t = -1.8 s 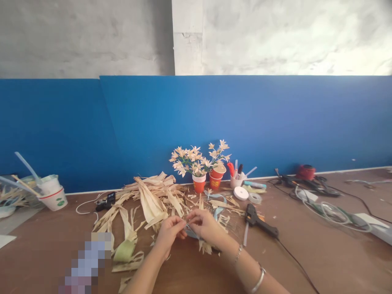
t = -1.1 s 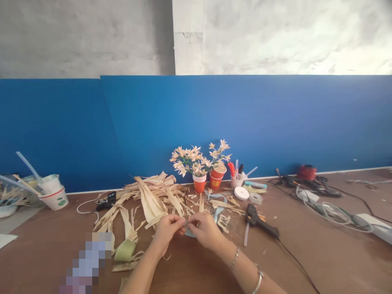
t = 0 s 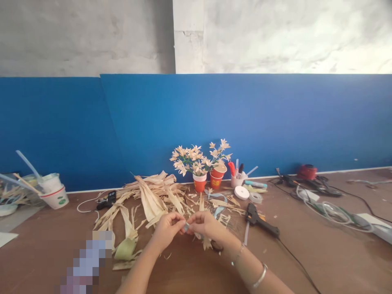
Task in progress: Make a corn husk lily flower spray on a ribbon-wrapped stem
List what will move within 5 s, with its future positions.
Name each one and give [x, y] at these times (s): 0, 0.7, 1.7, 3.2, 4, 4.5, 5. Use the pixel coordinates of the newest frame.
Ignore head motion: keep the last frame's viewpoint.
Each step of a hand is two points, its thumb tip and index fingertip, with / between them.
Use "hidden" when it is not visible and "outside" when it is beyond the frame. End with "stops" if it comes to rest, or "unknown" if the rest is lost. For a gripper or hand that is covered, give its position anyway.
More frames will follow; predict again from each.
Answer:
corn husk lily spray on a wrapped stem: [198, 235] [195, 234] [189, 225] [202, 241] [191, 228] [200, 240] [206, 248]
light blue ribbon: [187, 228] [188, 231] [187, 231] [189, 222] [187, 225] [187, 220] [192, 221]
right hand: [188, 229]/[187, 228] [188, 225]/[187, 229] [191, 225]/[187, 227] [189, 228]/[188, 233] [191, 221]/[188, 223] [187, 225]/[187, 228] [191, 233]/[189, 236]

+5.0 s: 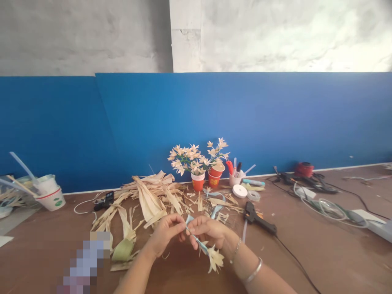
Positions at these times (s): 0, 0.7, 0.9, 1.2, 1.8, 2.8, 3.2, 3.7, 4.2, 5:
corn husk lily spray on a wrapped stem: [204, 247] [200, 242] [200, 246] [197, 235] [198, 233] [189, 224] [187, 222] [192, 224] [197, 232] [191, 223]
light blue ribbon: [190, 220] [186, 219] [188, 219] [200, 224] [200, 223] [216, 212] stops
single corn husk flower on a short stem: [212, 194] [212, 194] [212, 194] [212, 194] [203, 191] [194, 216] hidden hidden hidden hidden
left hand: [188, 224]/[185, 228] [187, 221]/[185, 224] [188, 222]/[185, 227] [185, 217]/[183, 222] stops
right hand: [190, 232]/[187, 236] [187, 229]/[188, 233] [188, 230]/[188, 235] [208, 195]/[203, 195] [205, 191]/[202, 192] [189, 222]/[185, 224] [190, 220]/[186, 223] [189, 222]/[184, 226] stops

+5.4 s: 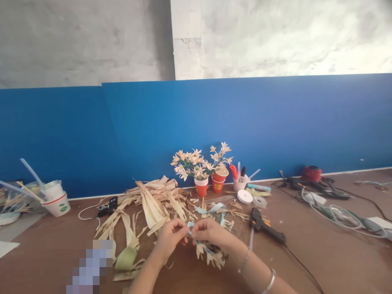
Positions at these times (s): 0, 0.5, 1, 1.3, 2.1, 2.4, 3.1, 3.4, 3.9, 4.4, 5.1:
corn husk lily spray on a wrapped stem: [203, 247] [191, 228] [192, 224] [193, 226] [199, 213] [194, 224] [203, 242] [207, 247] [201, 242] [191, 228] [191, 228]
light blue ribbon: [192, 226] [221, 217] [191, 235] [193, 236] [200, 244] [192, 252] [184, 247] [185, 245] [189, 242] stops
left hand: [191, 227]/[188, 232] [188, 222]/[186, 228] [190, 223]/[188, 227] [191, 228]/[189, 230] [194, 230]/[190, 227] [193, 223]/[193, 225] [188, 221]/[187, 223] [188, 225]/[186, 230] [186, 222]/[182, 229] [186, 222]/[183, 229] [190, 223]/[187, 230]
right hand: [191, 237]/[192, 240] [195, 228]/[191, 233] [197, 223]/[194, 227] [199, 221]/[194, 222] [209, 210]/[204, 208] [197, 223]/[191, 221] [193, 228]/[191, 230] [195, 234]/[193, 236] [190, 226]/[193, 232] [194, 225]/[193, 230] [194, 224]/[191, 230]

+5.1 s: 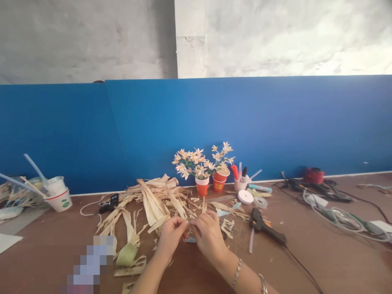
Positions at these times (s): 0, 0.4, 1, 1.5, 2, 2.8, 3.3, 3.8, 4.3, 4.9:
corn husk lily spray on a wrapped stem: [191, 226] [191, 226] [202, 242] [192, 225] [192, 228] [203, 246] [204, 245] [194, 222] [195, 221] [193, 217]
light blue ribbon: [190, 240] [189, 239] [190, 239] [191, 239] [190, 239] [190, 239] [189, 235] stops
left hand: [190, 221]/[187, 228] [187, 220]/[185, 226] [190, 223]/[186, 229] [191, 221]/[187, 225] [189, 222]/[187, 225] [189, 226]/[186, 230] [189, 224]/[184, 232] [178, 214]/[176, 220] [175, 214]/[174, 218] [174, 214]/[174, 215]
right hand: [194, 222]/[191, 229] [194, 225]/[189, 226] [190, 234]/[189, 230] [197, 222]/[194, 226] [193, 227]/[191, 230] [192, 234]/[191, 237] [194, 228]/[195, 230] [207, 208]/[203, 214] [210, 207]/[202, 213] [208, 210]/[202, 207]

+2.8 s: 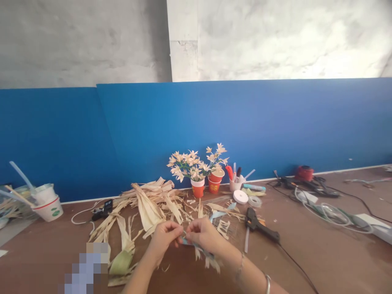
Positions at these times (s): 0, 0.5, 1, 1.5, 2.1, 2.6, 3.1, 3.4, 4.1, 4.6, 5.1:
corn husk lily spray on a wrapped stem: [199, 249] [200, 248] [190, 225] [191, 224] [189, 220] [188, 218] [188, 219] [188, 219] [187, 228] [184, 232] [201, 255]
light blue ribbon: [186, 243] [185, 238] [186, 236] [187, 236] [186, 235] [188, 237] [189, 235] [189, 236] [187, 233] [182, 235] [181, 223]
left hand: [185, 229]/[182, 234] [184, 227]/[180, 235] [173, 217]/[172, 224] [171, 218]/[170, 222] [170, 217]/[169, 219] [169, 217]/[169, 218] [171, 217]/[170, 222] [171, 217]/[170, 222] [178, 220]/[175, 229] [182, 227]/[179, 234] [184, 228]/[181, 236]
right hand: [188, 237]/[187, 240] [190, 231]/[191, 233] [202, 209]/[199, 216] [205, 209]/[198, 215] [203, 212]/[198, 209] [204, 210]/[198, 208] [202, 214]/[199, 207] [203, 214]/[200, 207] [189, 226]/[188, 220] [188, 234]/[186, 238] [183, 238]/[184, 239]

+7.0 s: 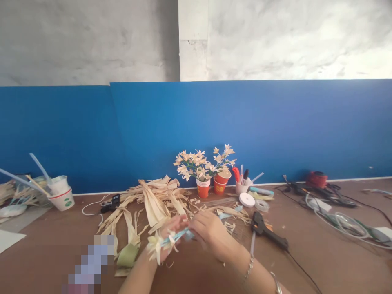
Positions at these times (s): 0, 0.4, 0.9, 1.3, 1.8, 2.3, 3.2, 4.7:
corn husk lily spray on a wrapped stem: [170, 240] [177, 232] [187, 222] [185, 219] [186, 219] [189, 222] [178, 225] [181, 227]
light blue ribbon: [190, 234] [193, 234] [194, 232] [191, 228] [192, 227] [195, 233] [203, 235] [195, 237]
black hot glue gun: [265, 229] [265, 229] [265, 229] [265, 229] [265, 229] [265, 229] [262, 226] [208, 234]
left hand: [180, 214]/[184, 215] [184, 238]/[187, 223] [189, 224]/[197, 224] [184, 217]/[189, 215] [186, 218]/[189, 213] [190, 222]/[194, 221] [190, 220]/[190, 223] [189, 224]/[192, 226]
right hand: [192, 227]/[191, 233] [194, 223]/[192, 225] [193, 221]/[191, 220] [198, 225]/[190, 219] [191, 219]/[194, 225] [193, 217]/[195, 225] [267, 227]/[263, 221] [213, 237]/[211, 235]

